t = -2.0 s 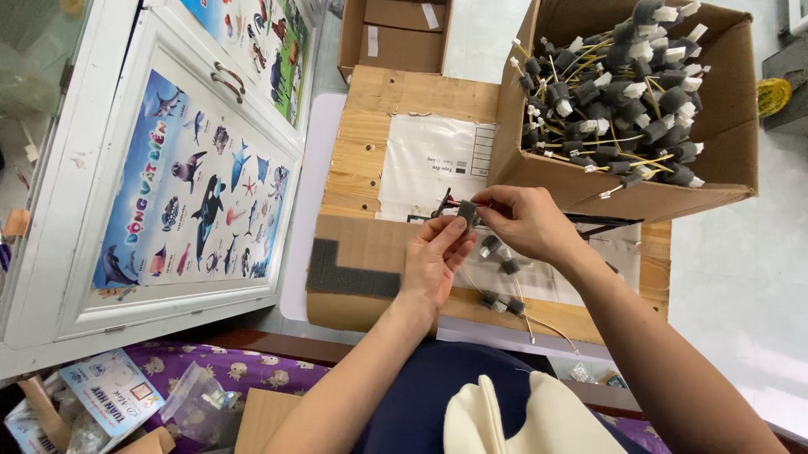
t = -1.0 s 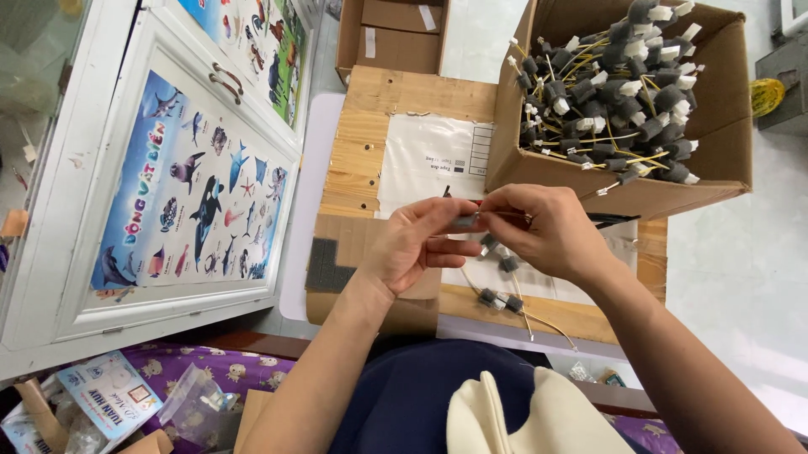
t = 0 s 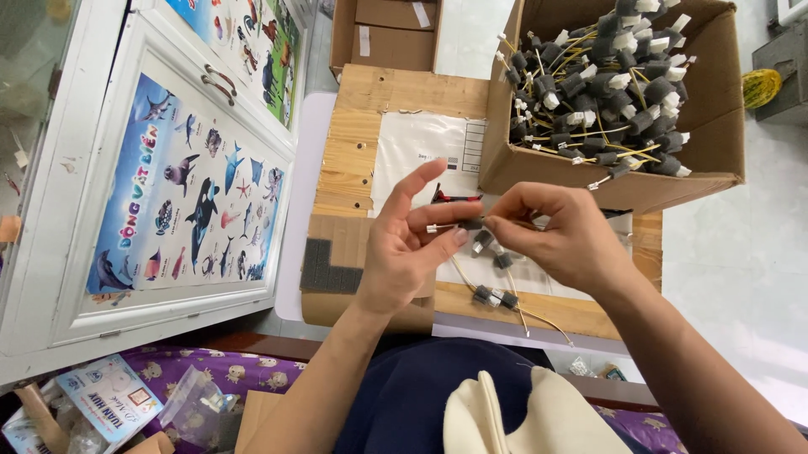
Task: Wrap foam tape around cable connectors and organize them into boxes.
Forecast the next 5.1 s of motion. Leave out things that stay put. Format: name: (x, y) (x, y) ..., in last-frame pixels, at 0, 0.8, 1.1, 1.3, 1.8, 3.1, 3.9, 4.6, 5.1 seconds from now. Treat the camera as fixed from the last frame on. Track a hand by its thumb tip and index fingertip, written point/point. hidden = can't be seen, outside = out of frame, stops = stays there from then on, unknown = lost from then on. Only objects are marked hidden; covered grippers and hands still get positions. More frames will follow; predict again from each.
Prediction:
yellow cable with white connectors: (467, 282) (466, 259) (472, 252) (479, 268) (494, 250) (474, 201) (480, 204) (481, 205) (473, 226)
yellow cable with white connectors: (535, 317) (535, 317) (535, 317) (535, 317) (531, 327) (506, 281) stops
gray foam tape strip: hidden hidden hidden hidden hidden (312, 264) (464, 214) (463, 210) (456, 227)
left hand: (460, 232)/(445, 165) (443, 245)/(439, 231) (449, 274)/(442, 265) (470, 297)/(458, 290) (504, 317)/(514, 299) (324, 275)/(310, 257) (454, 224)/(452, 223) (446, 215)/(471, 236) (460, 230)/(455, 198)
right hand: (491, 222)/(494, 224) (481, 274)/(486, 268) (477, 271)/(488, 268) (481, 264)/(488, 263) (506, 245)/(485, 234) (481, 204)/(468, 188) (478, 209)/(474, 199) (480, 205)/(482, 199) (480, 230)/(480, 225)

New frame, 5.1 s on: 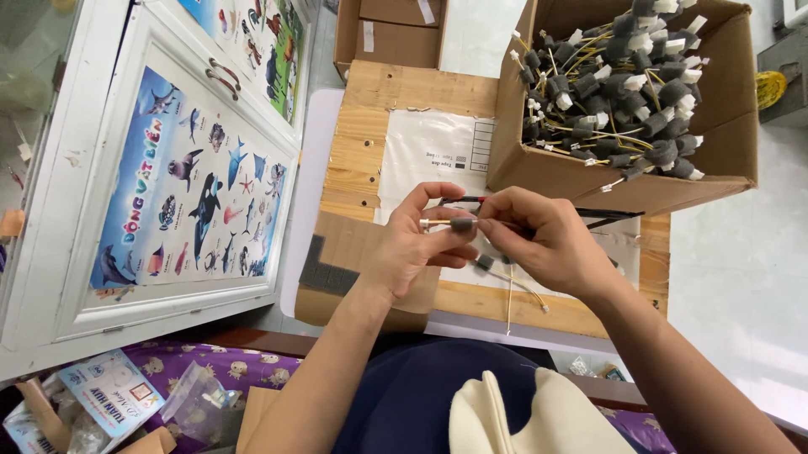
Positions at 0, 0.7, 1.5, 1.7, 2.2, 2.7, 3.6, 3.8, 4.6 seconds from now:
yellow cable with white connectors: (513, 280) (513, 280) (500, 240) (484, 196) (474, 199) (473, 199) (477, 199) (483, 199) (483, 206)
gray foam tape strip: hidden hidden (317, 244) (317, 244) (312, 246) (311, 242) (461, 215) (463, 210) (463, 188)
left hand: (466, 227)/(462, 195) (474, 236)/(466, 182) (499, 278)/(506, 278) (493, 278)/(504, 272) (305, 258)/(318, 231) (313, 254)/(319, 240) (451, 222)/(447, 224) (452, 215)/(448, 218) (401, 168)/(473, 190)
right hand: (487, 228)/(487, 223) (493, 224)/(495, 239) (503, 233)/(491, 222) (474, 197)/(472, 186) (472, 206)/(468, 193) (470, 208)/(466, 195) (480, 207)/(478, 194) (483, 208)/(479, 194) (486, 214)/(485, 200)

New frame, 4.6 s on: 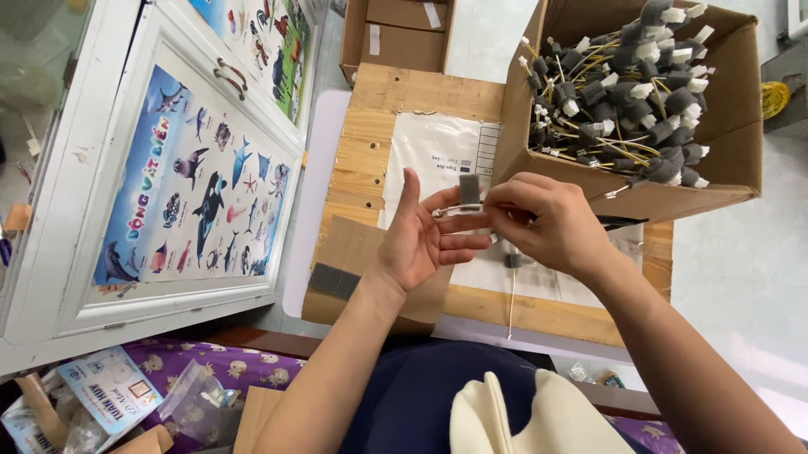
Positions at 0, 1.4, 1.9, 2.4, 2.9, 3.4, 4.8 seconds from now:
brown backing sheet with foam tape: (364, 275) (364, 275) (379, 271) (374, 260) (371, 254) stops
yellow cable with white connectors: (489, 208) (570, 156) hidden hidden hidden hidden hidden
yellow cable with white connectors: (513, 290) (513, 290) (513, 290) (499, 293) (486, 197) (494, 198) (491, 228)
gray foam tape strip: hidden hidden hidden (394, 249) (403, 239) (471, 213) (465, 225)
left hand: (404, 171)/(476, 192) (441, 248)/(433, 203) (385, 317)/(405, 268) (401, 258)/(393, 235) (405, 253)/(395, 242) (465, 219)/(461, 215) (432, 199)/(453, 174)
right hand: (491, 216)/(490, 201) (579, 161)/(577, 163) (515, 276)/(497, 277) (515, 296)/(506, 287) (482, 195)/(484, 188) (491, 205)/(489, 187) (492, 239)/(489, 232)

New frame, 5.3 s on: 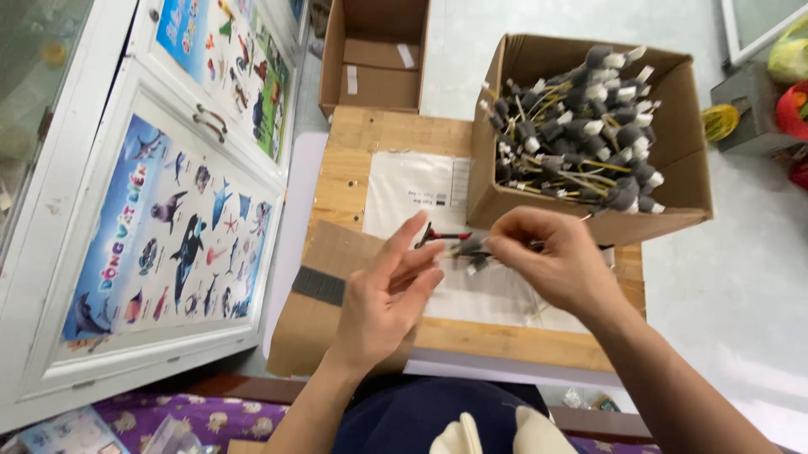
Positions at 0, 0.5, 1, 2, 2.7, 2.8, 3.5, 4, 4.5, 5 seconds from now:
brown backing sheet with foam tape: (331, 300) (369, 299) (367, 293) (354, 304) (354, 304) (354, 304) (354, 304) (354, 304) (354, 304) (380, 291)
yellow cable with white connectors: hidden (496, 259) (510, 303) (476, 235) (473, 237) (473, 237) (461, 256) (468, 263) (571, 184) hidden
gray foam tape strip: hidden (368, 299) (369, 297) (404, 267) (452, 247) (456, 244) (438, 255) (448, 268) (550, 181) hidden
left hand: (439, 274)/(429, 215) (355, 296)/(358, 275) (378, 310)/(374, 294) (398, 275)/(390, 270) (444, 243)/(443, 245) (445, 241)/(444, 249) (446, 257)/(436, 217) (430, 255)/(433, 213) (449, 278)/(424, 212) (371, 304)/(378, 277)
right hand: (488, 246)/(493, 253) (488, 270)/(481, 259) (493, 299)/(493, 297) (472, 242)/(465, 207) (468, 244)/(462, 222) (470, 245)/(464, 228) (465, 260)/(460, 256) (464, 271)/(468, 266) (571, 186)/(568, 175) (557, 314)/(544, 291)

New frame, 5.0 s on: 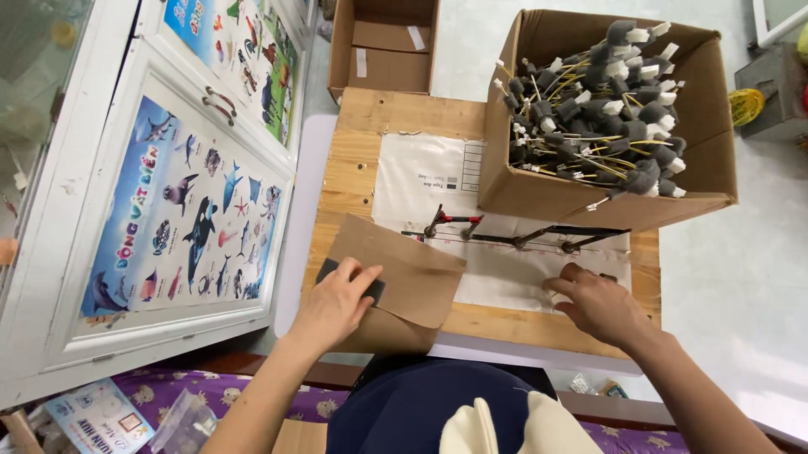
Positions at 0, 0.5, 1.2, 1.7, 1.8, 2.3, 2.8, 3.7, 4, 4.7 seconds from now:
yellow cable with white connectors: (564, 290) (490, 226) (466, 228) (475, 227) (474, 228) (473, 232) (464, 239) (463, 256) (470, 257) (723, 136)
gray foam tape strip: (375, 289) (376, 273) (455, 239) (462, 235) (461, 234) (457, 229) (451, 220) (443, 250) (451, 259) hidden
left hand: (367, 300)/(374, 272) (389, 304)/(368, 292) (447, 251)/(444, 238) (456, 236)/(452, 239) (455, 232)/(452, 238) (418, 217)/(462, 239) (375, 190)/(450, 214) (434, 266)/(423, 173) (449, 279)/(426, 187) (434, 262)/(399, 190)
right hand: (558, 308)/(545, 285) (485, 232)/(489, 223) (470, 232)/(468, 222) (479, 234)/(476, 221) (480, 236)/(478, 218) (474, 228)/(477, 223) (472, 238)/(474, 233) (467, 253)/(467, 262) (471, 247)/(467, 262) (643, 149)/(651, 122)

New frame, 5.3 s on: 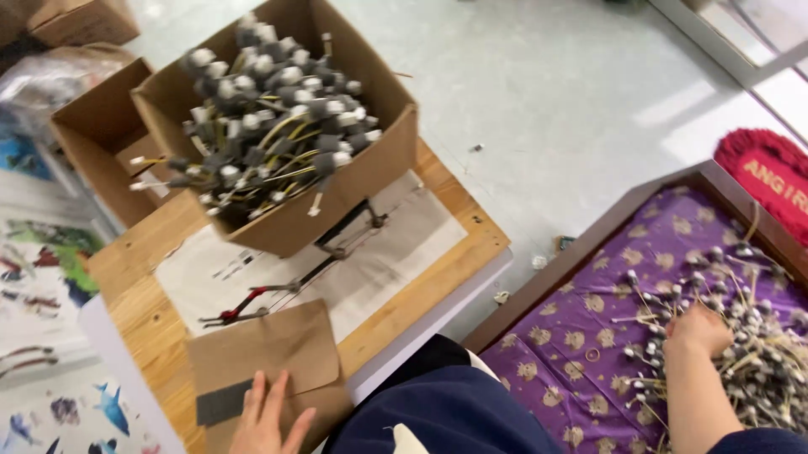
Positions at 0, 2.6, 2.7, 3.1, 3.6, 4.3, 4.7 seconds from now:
brown backing sheet with foam tape: (268, 378) hidden hidden hidden (330, 343) (317, 360) (311, 358)
gray foam tape strip: (242, 399) (242, 399) (242, 399) (242, 399) (242, 399) (287, 355) (288, 357)
bunch of yellow cables: (701, 334) hidden hidden hidden (651, 207) (370, 267) (371, 271)

